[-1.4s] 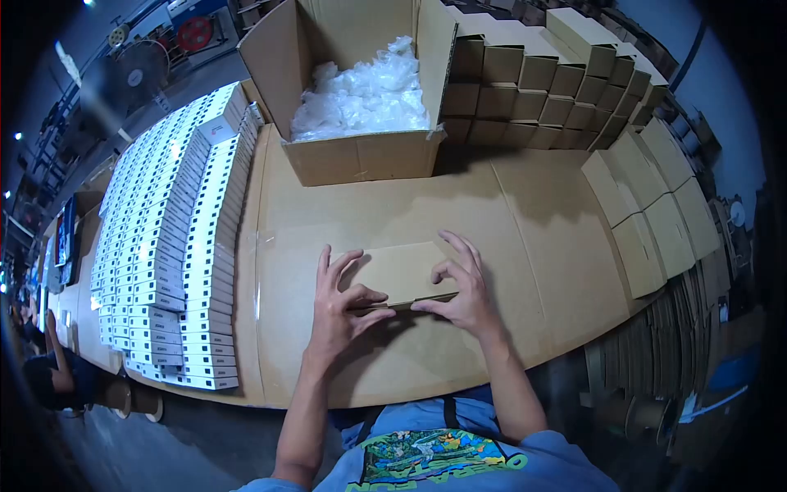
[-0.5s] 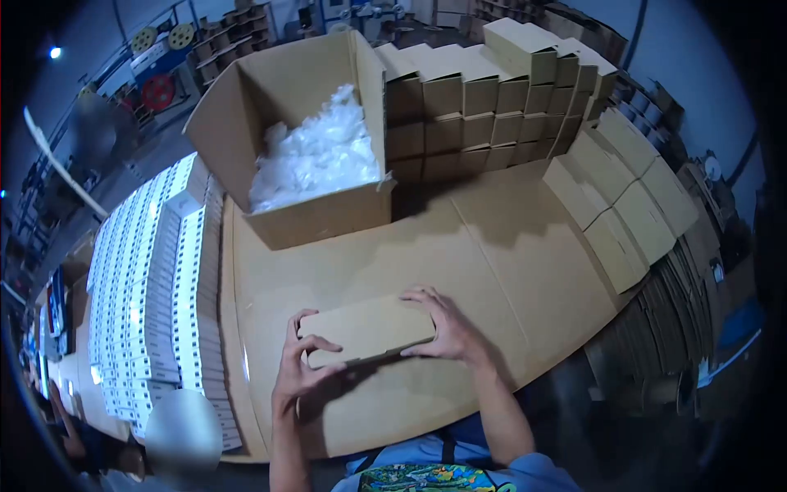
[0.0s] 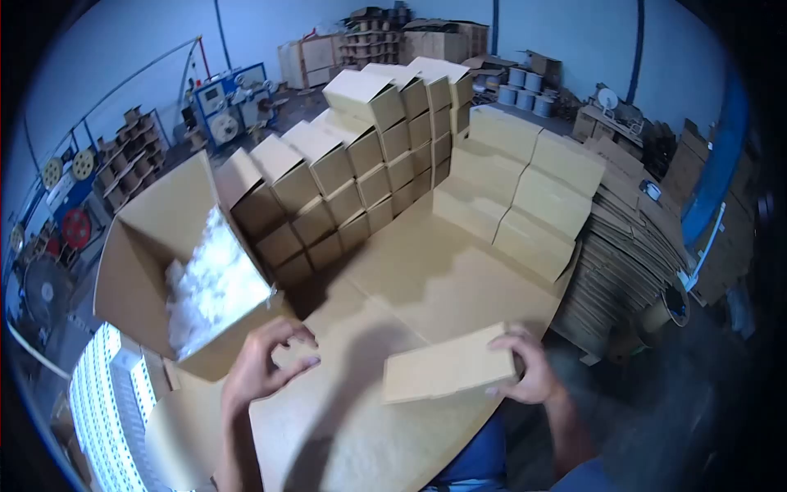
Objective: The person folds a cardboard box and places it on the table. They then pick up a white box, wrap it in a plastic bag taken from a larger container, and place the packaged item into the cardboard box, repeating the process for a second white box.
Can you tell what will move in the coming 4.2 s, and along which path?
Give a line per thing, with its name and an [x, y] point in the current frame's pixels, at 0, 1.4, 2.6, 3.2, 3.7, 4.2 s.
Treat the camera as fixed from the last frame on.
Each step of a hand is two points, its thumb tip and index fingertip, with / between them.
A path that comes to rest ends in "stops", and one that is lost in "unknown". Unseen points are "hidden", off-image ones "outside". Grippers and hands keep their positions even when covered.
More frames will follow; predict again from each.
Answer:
closed cardboard box: [449, 365] [488, 159] [480, 176] stops
open cardboard box with flaps: [365, 100] [375, 87] [294, 420] [296, 406] [287, 412] [285, 435]
left hand: [318, 364]/[309, 347] [355, 57]/[346, 61] [203, 413]/[214, 424] [219, 398]/[224, 396] [259, 425]/[218, 410] [295, 463]/[267, 451]
right hand: [486, 393]/[492, 348] [506, 164]/[537, 146] [496, 143]/[508, 122] [407, 226]/[421, 194] [310, 394]/[307, 363] [307, 423]/[290, 403]

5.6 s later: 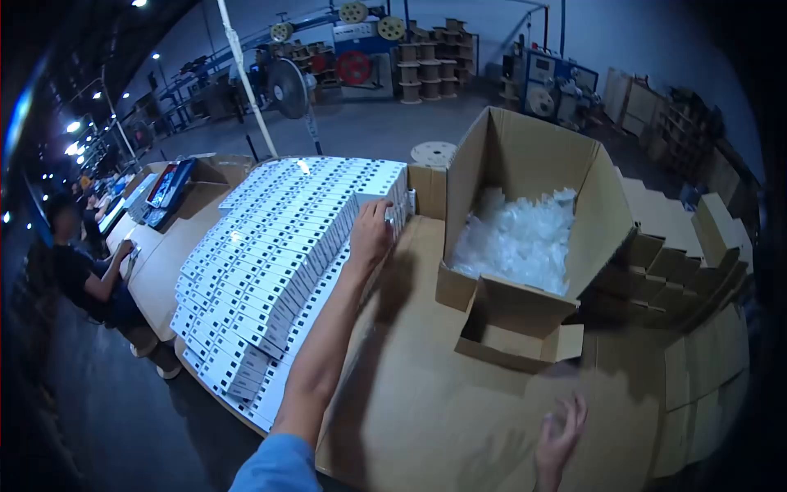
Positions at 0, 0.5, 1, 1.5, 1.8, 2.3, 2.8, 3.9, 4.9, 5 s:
small white box: [374, 205] [372, 202] [483, 404] [547, 417] [549, 422] [561, 397] [519, 427] [500, 434] [495, 449] [500, 446]
clear plastic bag: hidden hidden hidden hidden [532, 236] [543, 394] [488, 450] [476, 458] [476, 457] [475, 448]
left hand: [384, 221]/[389, 206] [373, 210]/[376, 203] [460, 413]/[456, 397] [537, 278]/[527, 264] [532, 236]/[527, 231] [547, 395]/[549, 380] [477, 439]/[473, 440] [465, 435]/[459, 450] [486, 430]/[484, 428] [475, 435]/[472, 401]
right hand: [550, 418]/[560, 404] [525, 426]/[534, 409] [493, 414]/[520, 385] [553, 427]/[549, 423] [554, 433]/[552, 427] [554, 424]/[560, 410] [514, 447]/[513, 447] [491, 453]/[495, 449] [483, 466]/[490, 461] [488, 464]/[490, 461]

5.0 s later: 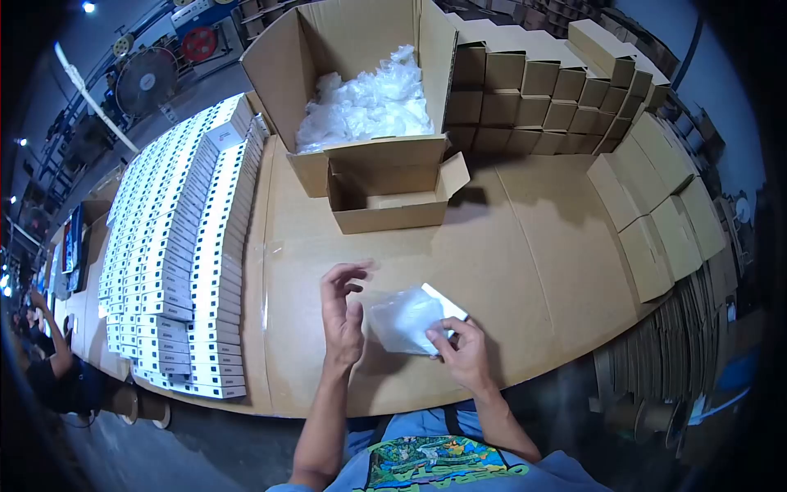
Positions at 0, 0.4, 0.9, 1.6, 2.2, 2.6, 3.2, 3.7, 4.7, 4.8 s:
small white box: [437, 312] [437, 310] [454, 296] [431, 299] [444, 294] [414, 302] [402, 304] [403, 320] stops
clear plastic bag: [403, 321] [400, 320] [410, 322] [413, 339] [414, 338] [414, 341] [401, 337] [403, 317] stops
left hand: [368, 295]/[357, 264] [406, 337]/[379, 290] [416, 338]/[395, 305] [411, 343]/[400, 313] [411, 345]/[402, 316] [405, 338]/[397, 312] [370, 309]/[367, 300] [361, 312]/[364, 311] [370, 305]/[383, 309] [368, 305]/[382, 308]
right hand: [427, 334]/[429, 331] [424, 337]/[430, 331] [440, 325]/[445, 313] [451, 302]/[461, 278] [458, 290]/[463, 270] [427, 286]/[429, 275] [428, 316]/[433, 302] [438, 318]/[438, 308] [439, 307]/[435, 302] [426, 324]/[423, 315]

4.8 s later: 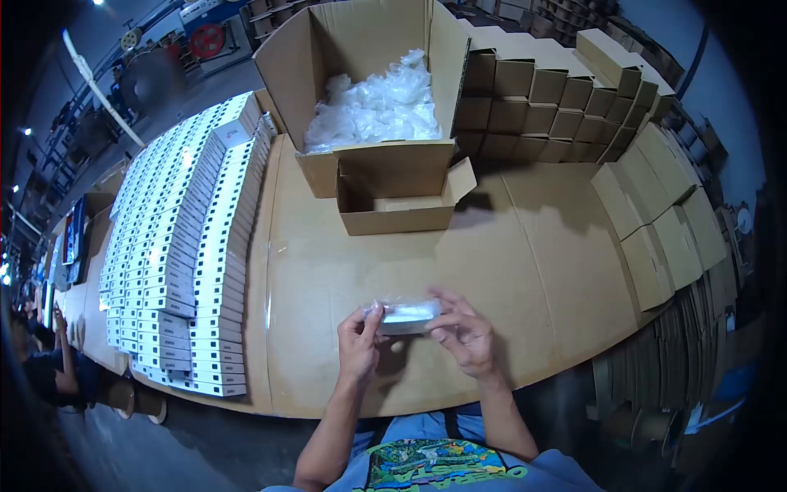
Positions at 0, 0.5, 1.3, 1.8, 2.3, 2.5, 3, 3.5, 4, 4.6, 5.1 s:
small white box: [407, 319] [414, 327] [452, 173] [442, 188] [439, 192] [445, 189] stops
clear plastic bag: [407, 316] [408, 327] [455, 170] [443, 187] [439, 191] [448, 189] stops
small white box: [232, 132] [232, 132] [232, 132] [232, 132] [233, 130] [234, 128] [332, 249] [435, 255] [462, 255] [428, 258] [421, 300]
clear plastic bag: hidden hidden hidden hidden hidden hidden hidden hidden [338, 70] [417, 291] [392, 314]
left hand: [373, 306]/[387, 310] [375, 314]/[376, 288] [258, 175]/[257, 168] [211, 125]/[210, 115] [229, 129]/[228, 118] [228, 137]/[228, 126] [317, 261]/[296, 234] [347, 121]/[346, 113] [333, 70]/[329, 68] [390, 264]/[393, 262] [356, 292]/[369, 301]
right hand: [431, 327]/[429, 317] [428, 334]/[426, 312] [456, 196]/[465, 181] [440, 197]/[446, 190] [437, 205]/[447, 185] [431, 214]/[449, 179] [357, 280]/[378, 235] [443, 259]/[433, 257] [469, 263]/[461, 257] [424, 287]/[424, 280] [411, 329]/[412, 334]

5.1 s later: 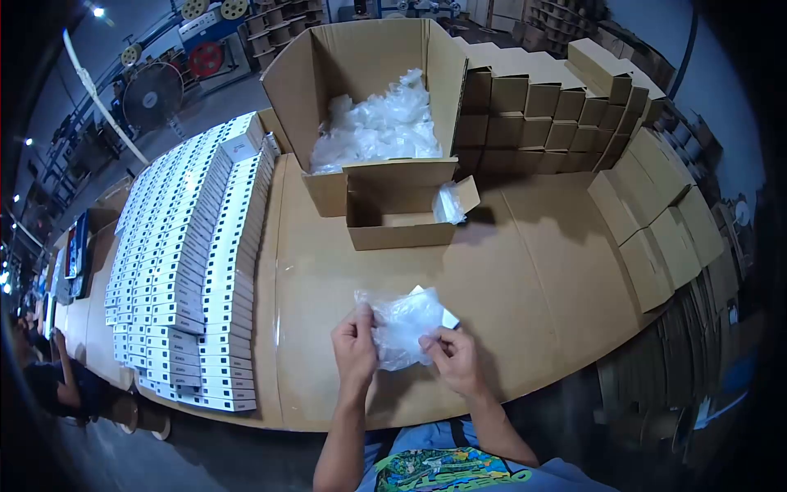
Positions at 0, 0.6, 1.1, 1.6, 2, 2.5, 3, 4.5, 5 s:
small white box: [428, 312] [439, 305] [448, 299] [448, 306] [449, 301] [444, 273] [439, 303] [411, 320] [412, 329]
clear plastic bag: [401, 327] [416, 320] [414, 322] [412, 333] [403, 314] [422, 331] [419, 333] [411, 322] [412, 324]
left hand: [366, 306]/[378, 315] [415, 307]/[408, 287] [395, 299]/[394, 286] [400, 299]/[405, 270] [412, 328]/[388, 300] [427, 343]/[412, 319] [423, 337]/[411, 315] [374, 313]/[376, 312] [371, 308]/[371, 301]
right hand: [419, 340]/[420, 345] [424, 339]/[435, 337] [433, 332]/[442, 329] [437, 342]/[442, 337] [436, 334]/[440, 331] [453, 294]/[483, 265] [454, 302]/[466, 279] [445, 309]/[442, 309] [423, 326]/[420, 313]

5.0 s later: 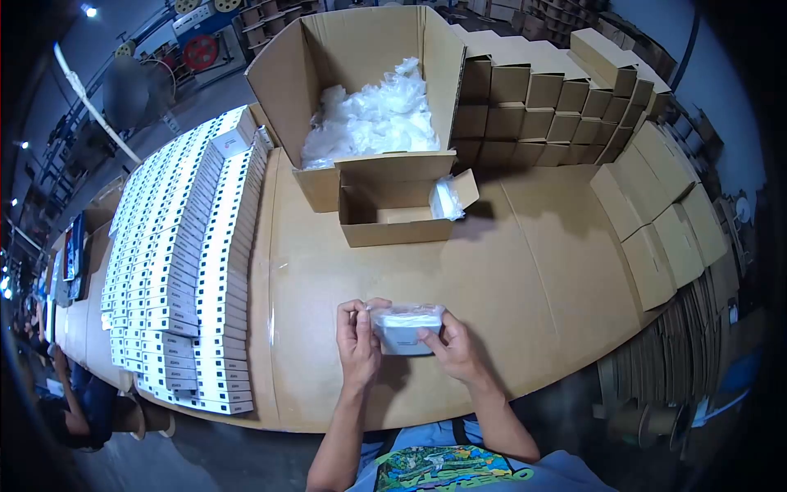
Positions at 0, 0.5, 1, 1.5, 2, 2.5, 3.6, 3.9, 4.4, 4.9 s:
small white box: [407, 332] [414, 334] [411, 326] [410, 333] [405, 319] [445, 187] [437, 206] stops
clear plastic bag: [407, 327] [414, 330] [411, 324] [405, 333] [404, 324] [447, 184] [437, 203] stops
small white box: [230, 141] [230, 141] [230, 141] [230, 141] [230, 141] [230, 141] [228, 136] [228, 149] [386, 301] [462, 262]
left hand: [365, 311]/[365, 303] [395, 326]/[405, 320] [387, 318]/[397, 318] [372, 320]/[379, 303] [389, 325]/[389, 308] [240, 147]/[234, 141] [226, 141]/[228, 135] [221, 154]/[211, 149] [376, 334]/[355, 293] [388, 142]/[381, 132]
right hand: [419, 329]/[416, 314] [427, 324]/[421, 320] [422, 340]/[415, 327] [424, 342]/[422, 320] [427, 326]/[423, 308] [447, 209]/[454, 198] [432, 226]/[441, 206] [421, 247]/[437, 205] [385, 310]/[406, 255] [460, 279]/[454, 267]

